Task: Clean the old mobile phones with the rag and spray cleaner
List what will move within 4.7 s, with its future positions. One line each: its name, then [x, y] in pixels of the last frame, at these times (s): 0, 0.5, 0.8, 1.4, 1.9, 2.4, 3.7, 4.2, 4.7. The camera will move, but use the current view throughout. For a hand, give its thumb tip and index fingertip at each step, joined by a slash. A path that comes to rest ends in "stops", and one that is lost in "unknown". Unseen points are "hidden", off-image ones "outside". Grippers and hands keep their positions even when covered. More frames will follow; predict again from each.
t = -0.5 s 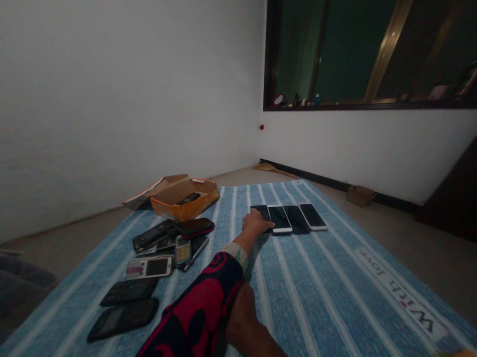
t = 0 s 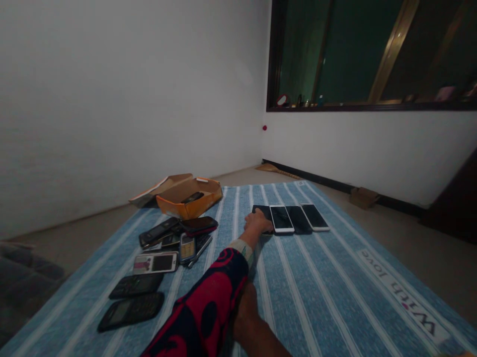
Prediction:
dark gray smartphone: [262, 216] [262, 221] [247, 238] [164, 252] [166, 237] [167, 236] [162, 244] stops
left hand: [271, 232]/[260, 215] [264, 233]/[256, 219] [244, 260]/[241, 237] [152, 277]/[157, 243] [165, 250]/[157, 244] [175, 246]/[158, 247] [277, 236]/[266, 217] [272, 236]/[265, 215] [260, 236]/[256, 220]
right hand: [240, 267]/[228, 277] [219, 295]/[215, 287] [225, 297]/[216, 301] [224, 300]/[210, 302] stops

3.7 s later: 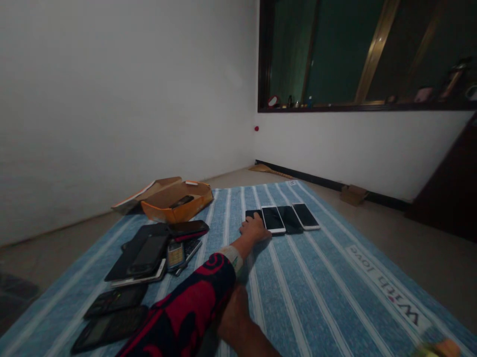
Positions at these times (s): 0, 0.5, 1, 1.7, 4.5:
flat black smartphone: [254, 220] [254, 220] [249, 223] [215, 249] [218, 246]
white smartphone: [273, 219] [273, 219] [273, 219] [273, 219] [203, 255]
left hand: [269, 238]/[257, 220] [264, 239]/[256, 218] [252, 239]/[247, 223] [208, 280]/[215, 262] [186, 284]/[198, 245]

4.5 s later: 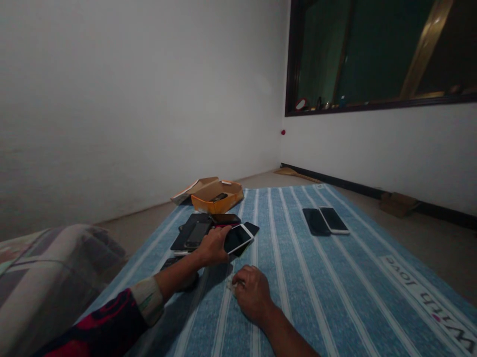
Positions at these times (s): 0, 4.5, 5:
white smartphone: [334, 220] [329, 210] [301, 218]
left hand: [225, 258]/[234, 230] [336, 222]/[324, 207] [295, 234]/[298, 219]

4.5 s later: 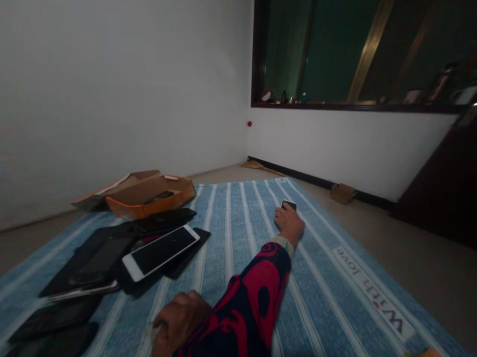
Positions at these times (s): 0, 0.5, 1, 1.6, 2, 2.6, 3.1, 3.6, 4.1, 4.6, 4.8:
white smartphone: [289, 210] [261, 222] [190, 224] [188, 258] [192, 314] [189, 336] [185, 342] outside [201, 356] [213, 355] [213, 355]
light gray rag: hidden hidden [152, 339] [169, 336] [226, 295] [233, 328] [231, 329] [210, 355] outside outside outside
left hand: [295, 222]/[284, 207] [253, 241]/[257, 223] [189, 225]/[187, 219] [167, 289]/[187, 245] outside/[193, 300] outside/[178, 319] outside/[176, 326] outside/[183, 337] outside/[210, 332] outside outside

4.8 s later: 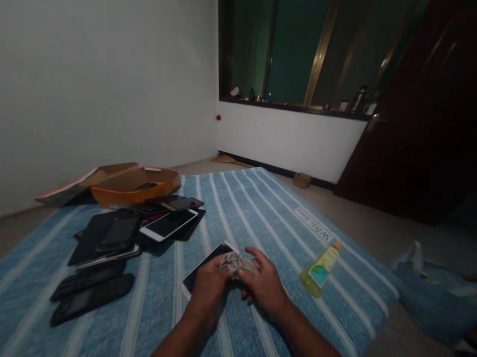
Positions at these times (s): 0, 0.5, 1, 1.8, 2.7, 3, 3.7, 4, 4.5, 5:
light gray rag: [238, 265] [250, 263] [226, 249] [219, 249] [225, 254] [226, 252] [225, 254] [226, 254] [229, 256] [230, 256]
yellow-green spray bottle: [321, 269] [321, 269] [323, 271] [281, 278] [272, 290] [274, 290] [274, 286] [287, 279] [294, 282] [319, 280]
left hand: [243, 265]/[244, 260] [248, 260]/[250, 256] [225, 250]/[225, 243] [221, 246]/[221, 241] [227, 249]/[229, 244] [226, 249]/[228, 245] [225, 250]/[227, 245] [227, 250]/[228, 246] [229, 252]/[231, 247] [230, 252]/[232, 247]
right hand: [236, 268]/[241, 251] [278, 253]/[279, 240] [323, 241]/[341, 232] [264, 252]/[257, 228] [249, 261]/[237, 242] [249, 259]/[237, 239] [251, 255]/[241, 235] [267, 244]/[260, 226] [278, 241]/[276, 221] unknown

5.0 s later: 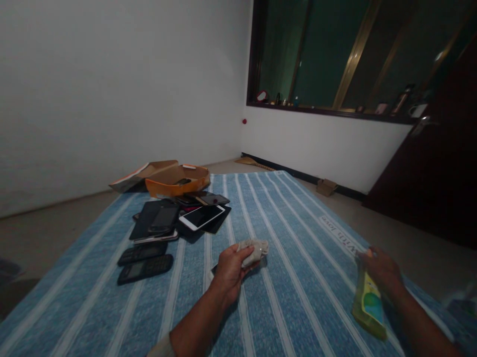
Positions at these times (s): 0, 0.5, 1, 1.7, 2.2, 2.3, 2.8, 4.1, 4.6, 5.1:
light gray rag: [254, 251] [250, 249] [243, 244] [246, 242] [251, 241] [253, 241] [263, 243] [278, 258] [263, 261] [246, 256]
yellow-green spray bottle: [347, 291] [368, 294] stops
left hand: [255, 247]/[256, 243] [253, 246]/[253, 242] [245, 240]/[244, 239] [247, 238]/[244, 238] [246, 237]/[244, 236] [249, 239]/[248, 236] [255, 245]/[256, 244] [265, 258]/[263, 245] [254, 244]/[253, 244] unknown

